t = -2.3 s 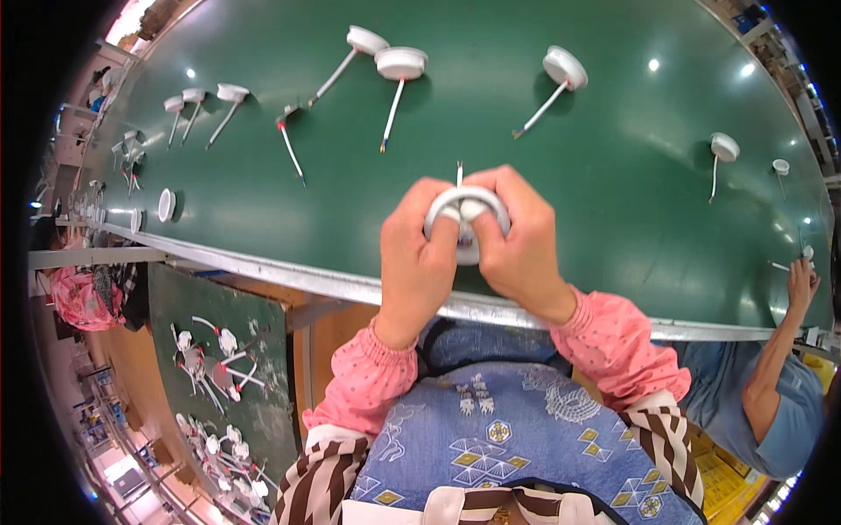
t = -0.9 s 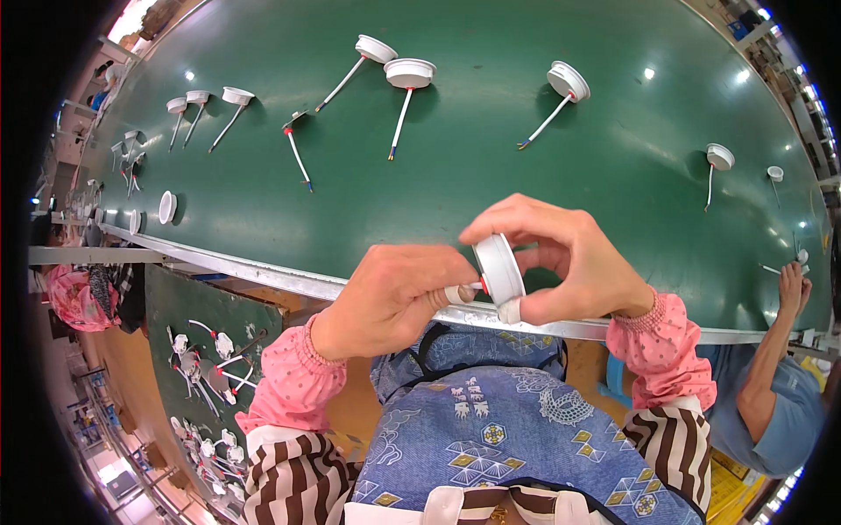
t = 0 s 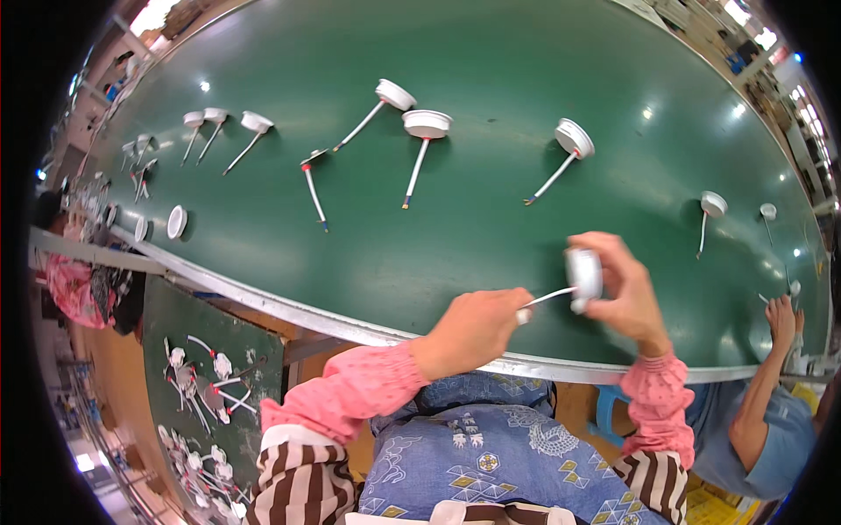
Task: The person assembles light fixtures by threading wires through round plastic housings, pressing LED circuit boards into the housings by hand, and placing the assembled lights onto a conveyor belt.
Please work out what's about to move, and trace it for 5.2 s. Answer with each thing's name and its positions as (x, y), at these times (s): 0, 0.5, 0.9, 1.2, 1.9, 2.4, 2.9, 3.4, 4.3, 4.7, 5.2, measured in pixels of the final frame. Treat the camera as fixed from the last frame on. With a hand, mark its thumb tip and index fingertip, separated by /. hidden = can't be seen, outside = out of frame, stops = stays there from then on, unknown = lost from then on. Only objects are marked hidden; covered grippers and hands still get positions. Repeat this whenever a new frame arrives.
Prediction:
white round light fixture with wire: (583, 277) (654, 204) (632, 177) stops
LED circuit board with wire: (313, 157) (313, 157) (380, 188) (445, 259) (504, 296) (489, 307) (499, 267) (483, 275) (531, 317) (503, 321) (450, 326)
round white plastic housing: (176, 222) (176, 222) (176, 222) (176, 222) (176, 222) (176, 222) (176, 222) (248, 199) (384, 277) (391, 280) (395, 279)
left hand: (520, 315)/(525, 309) (322, 183)/(303, 182) (365, 200)/(361, 195) (428, 280)/(428, 258) (440, 297)/(445, 286) (387, 312)/(388, 289) (183, 238)/(159, 230) (260, 219)/(233, 181) (359, 271)/(417, 236) (383, 324)/(373, 240) (398, 315)/(384, 248)
right hand: (583, 306)/(576, 242) (671, 222)/(649, 184) (555, 260)/(548, 205) (456, 261)/(437, 238) (523, 297)/(491, 268) (493, 298)/(496, 285) (517, 248)/(516, 242) (502, 255)/(501, 246) (535, 312)/(528, 297) (513, 318)/(506, 302) (458, 331)/(454, 313)

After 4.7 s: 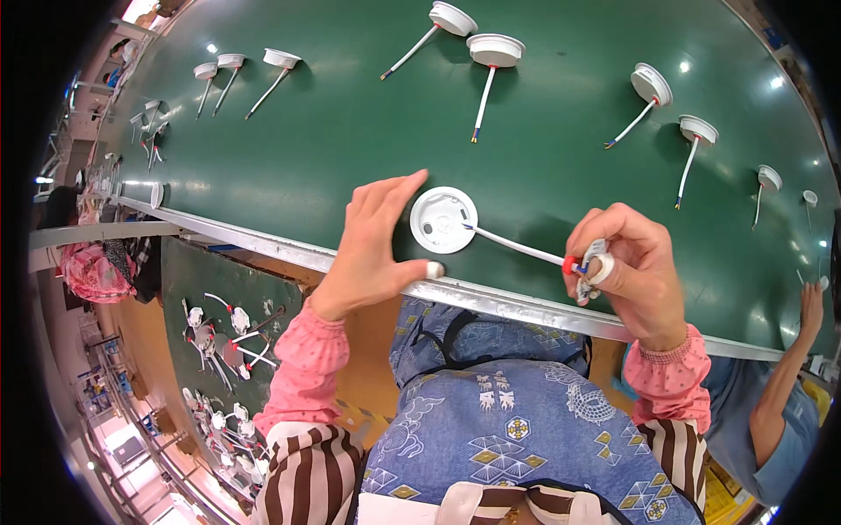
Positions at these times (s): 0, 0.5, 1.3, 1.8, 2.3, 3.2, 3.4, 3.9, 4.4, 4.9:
LED circuit board with wire: (590, 270) (534, 273) (529, 244) (543, 237) (531, 245) (515, 249) (515, 246) (514, 245) (530, 241) (526, 248)
round white plastic housing: (443, 219) (449, 217) (495, 233) (513, 228) (527, 229) (517, 237) (512, 246) (509, 252) (508, 246) (505, 271)
left hand: (432, 267)/(424, 175) (449, 258)/(437, 183) (489, 270)/(492, 190) (503, 269)/(505, 187) (511, 263)/(520, 181) (482, 252)/(488, 237) (483, 257)/(491, 236) (470, 266)/(492, 249) (476, 270)/(486, 267) (469, 274)/(486, 276)
right hand: (592, 268)/(581, 249) (527, 279)/(522, 257) (522, 250)/(517, 222) (531, 243)/(528, 214) (535, 247)/(523, 223) (536, 274)/(525, 217) (515, 285)/(489, 229) (508, 286)/(478, 241) (522, 280)/(497, 221) (522, 308)/(501, 236)

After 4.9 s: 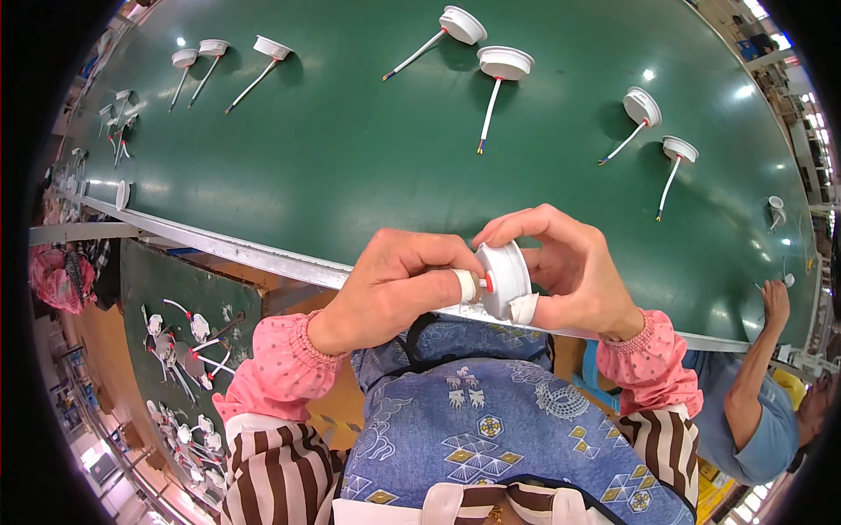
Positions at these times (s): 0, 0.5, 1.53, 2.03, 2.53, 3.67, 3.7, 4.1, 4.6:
LED circuit board with wire: (519, 255) (514, 263) (478, 235) (467, 216) (454, 218) (458, 188) (458, 188) (440, 213) (427, 208)
round white plastic housing: (503, 278) (495, 264) (471, 226) (464, 214) (456, 222) (460, 191) (460, 192) (441, 217) (426, 217)
left hand: (465, 281)/(482, 283) (466, 285)/(480, 284) (467, 279)/(459, 217) (447, 239)/(448, 210) (439, 230)/(445, 210) (446, 200)/(450, 166) (446, 199)/(447, 155) (414, 223)/(438, 154) (416, 202)/(420, 177)
right hand: (519, 315)/(496, 242) (516, 298)/(490, 232) (494, 239)/(509, 224) (491, 224)/(502, 200) (468, 212)/(470, 194) (470, 195)/(468, 185) (471, 191)/(469, 181) (460, 212)/(459, 194) (440, 206)/(448, 201)

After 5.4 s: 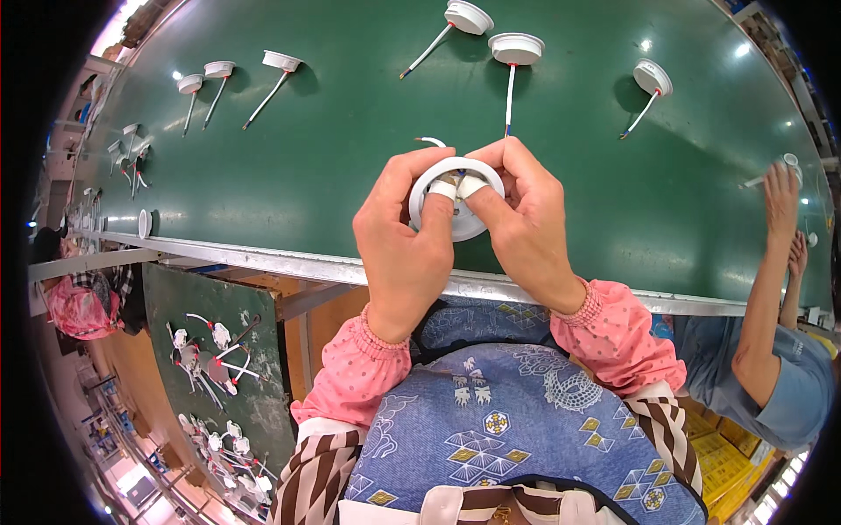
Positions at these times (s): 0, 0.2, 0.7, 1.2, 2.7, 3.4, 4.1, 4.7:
round white plastic housing: (456, 198) (452, 204) (450, 195) (446, 199) (482, 248) (473, 181) (601, 101) (589, 69)
left hand: (441, 190)/(446, 156) (434, 194)/(440, 165) (430, 189)/(428, 157) (431, 187)/(423, 159) (446, 242)/(449, 238) (439, 232)/(444, 224) (448, 222)/(449, 214) (158, 203)/(143, 206)
right hand: (471, 185)/(467, 177) (468, 186)/(463, 180) (468, 180)/(459, 166) (466, 176)/(455, 160) (487, 281)/(461, 209) (504, 216)/(500, 178) (620, 121)/(618, 116) (581, 85)/(566, 67)

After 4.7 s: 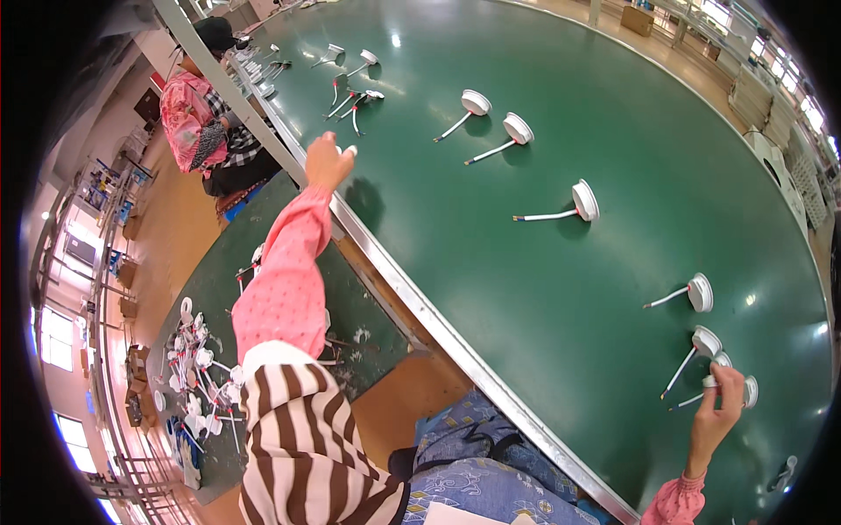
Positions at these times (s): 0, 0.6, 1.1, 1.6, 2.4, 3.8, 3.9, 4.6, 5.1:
LED circuit board with wire: (373, 96) (375, 87) (606, 292) (613, 408) (609, 424) (659, 397) (653, 395) (643, 416) (620, 404)
round white plastic housing: (338, 154) (326, 158) (326, 158) (326, 158) (326, 158) (339, 160) (380, 176) (549, 328) (557, 334)
left hand: (351, 150)/(334, 136) (364, 118)/(360, 119) (513, 297)/(525, 293) (579, 408)/(576, 412) (547, 397)/(561, 396) (347, 175)/(329, 150) (386, 198)/(376, 155) (514, 352)/(561, 281) (537, 353)/(566, 305)
right hand: (713, 382)/(716, 368) (671, 376)/(664, 354) (627, 332)/(601, 307) (611, 413)/(618, 372) (615, 425)/(613, 386) (662, 396)/(660, 386) (659, 389)/(654, 383) (646, 416)/(643, 405) (607, 406)/(608, 396)

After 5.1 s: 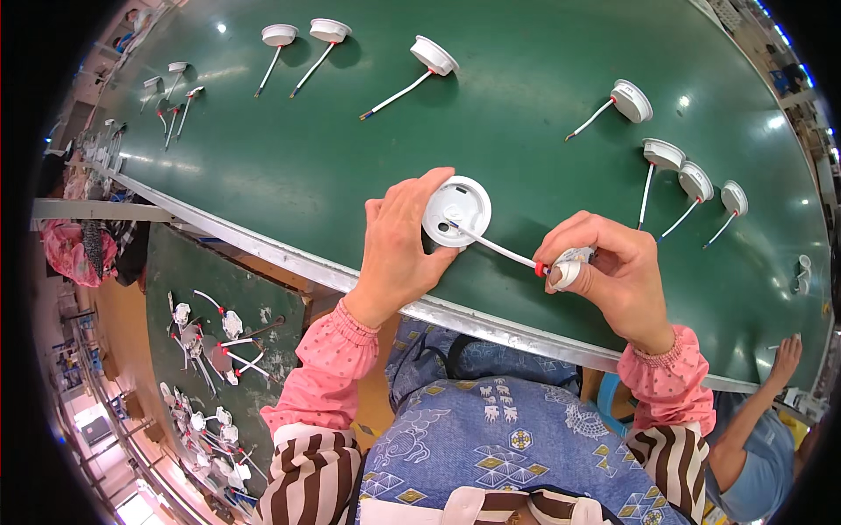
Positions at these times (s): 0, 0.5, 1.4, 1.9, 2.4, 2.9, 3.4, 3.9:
LED circuit board with wire: (568, 268) (572, 280) (553, 264) (545, 269) (544, 265) (518, 262) (559, 272) hidden
round white plastic housing: (456, 211) (476, 218) (524, 248) (541, 252) (539, 241) (534, 251) (537, 273) (533, 288)
left hand: (451, 242)/(448, 174) (454, 244)/(479, 177) (505, 283)/(538, 203) (510, 289)/(556, 199) (499, 257)/(515, 243) (491, 262)/(505, 238) (500, 291)/(512, 283) (499, 299)/(512, 299)
right hand: (552, 275)/(548, 261) (558, 289)/(554, 277) (559, 273)/(547, 246) (554, 278)/(543, 256) (555, 276)/(553, 258) (546, 286)/(545, 231) (547, 305)/(535, 247) (542, 323)/(529, 257)

